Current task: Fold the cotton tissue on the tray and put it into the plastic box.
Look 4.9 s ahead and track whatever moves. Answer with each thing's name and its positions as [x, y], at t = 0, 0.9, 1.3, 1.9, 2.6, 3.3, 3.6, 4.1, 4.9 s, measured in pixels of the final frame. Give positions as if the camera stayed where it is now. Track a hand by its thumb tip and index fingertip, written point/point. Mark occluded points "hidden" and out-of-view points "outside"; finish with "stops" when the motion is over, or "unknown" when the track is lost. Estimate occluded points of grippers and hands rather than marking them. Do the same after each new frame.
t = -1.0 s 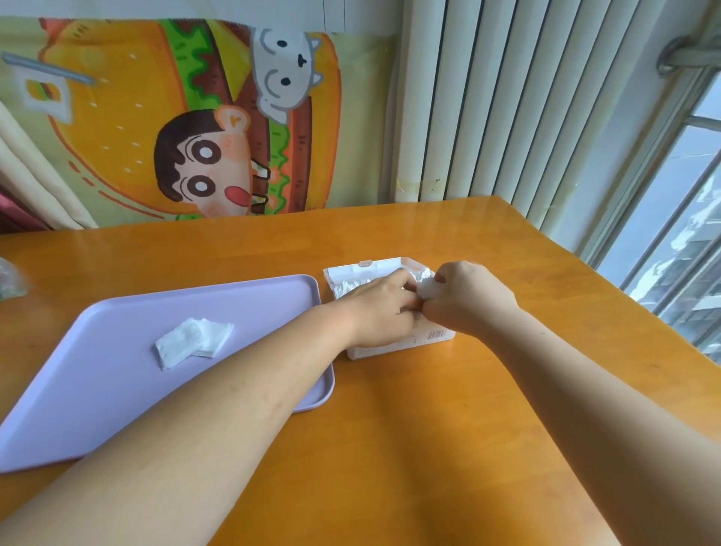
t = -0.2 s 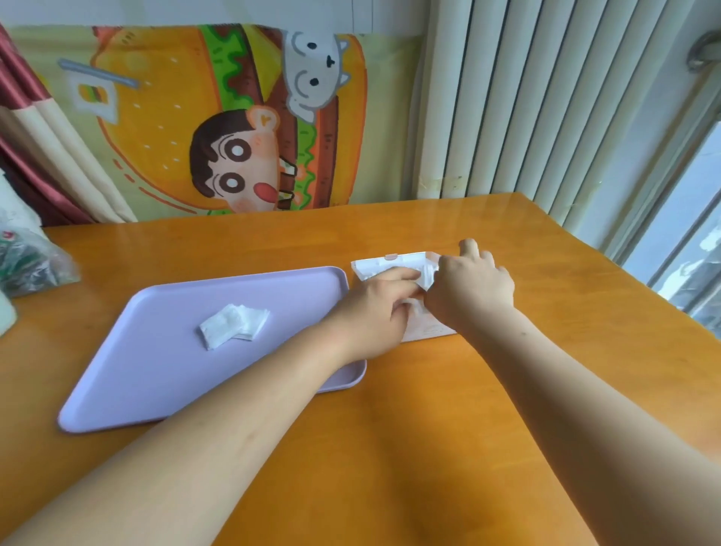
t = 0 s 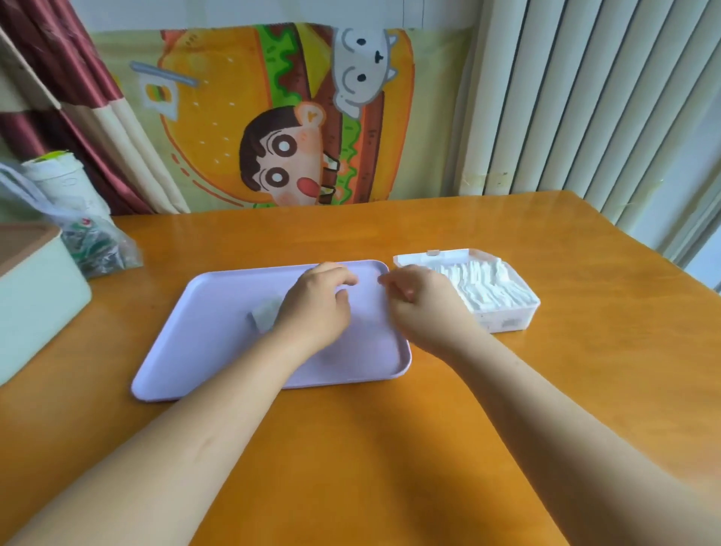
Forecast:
white cotton tissues: [267, 314] [328, 316] [335, 318] [333, 328] [340, 321] [349, 296] [442, 251] [526, 247] [513, 260]
left hand: [338, 291]/[353, 281] [327, 334]/[323, 303] [317, 329]/[321, 312] [326, 336]/[317, 297] [327, 338]/[324, 321] [333, 298]/[336, 295] [404, 270]/[413, 270] [487, 266]/[513, 270] [481, 276]/[487, 281]
right hand: [397, 288]/[380, 290] [339, 317]/[339, 322] [346, 310]/[342, 320] [340, 319]/[327, 323] [335, 336]/[328, 296] [338, 303]/[340, 299] [445, 248]/[453, 262] [522, 249]/[528, 262] [508, 260]/[514, 272]

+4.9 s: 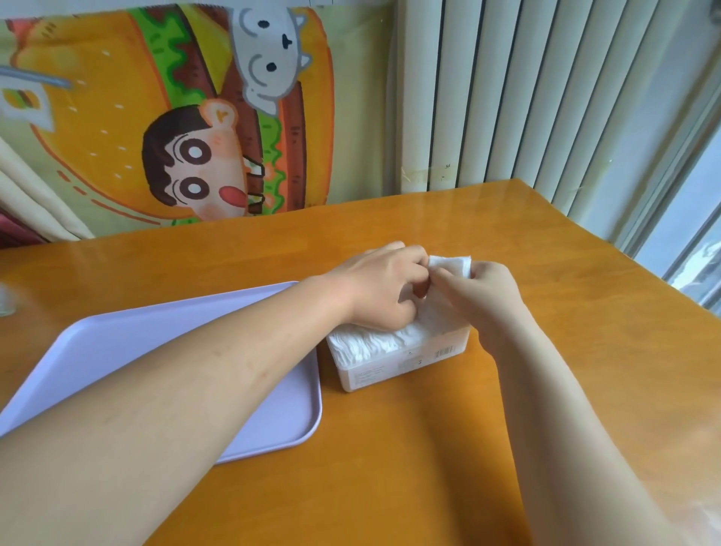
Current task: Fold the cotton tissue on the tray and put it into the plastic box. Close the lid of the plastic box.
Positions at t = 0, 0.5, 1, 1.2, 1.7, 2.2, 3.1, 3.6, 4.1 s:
white cotton tissues: [449, 271] [437, 277] [423, 285] [421, 284] [422, 284] hidden hidden hidden hidden
plastic box with hinged lid: [399, 342] [399, 342] [399, 342] [399, 342] [399, 342] [399, 342] [376, 335] [375, 341] [376, 333]
left hand: [408, 297]/[417, 302] [405, 296]/[405, 309] [402, 306]/[397, 319] [408, 308]/[417, 305] [406, 309]/[417, 308] [404, 306]/[409, 297] [308, 300]/[320, 275] [356, 372]/[361, 323] [344, 352]/[363, 319]
right hand: [438, 275]/[445, 290] [438, 285]/[456, 300] [433, 296]/[439, 297] [418, 290]/[424, 307] [423, 282]/[439, 289] [424, 286]/[428, 290] [458, 289]/[466, 269] [440, 313]/[442, 305] [432, 311]/[452, 304]

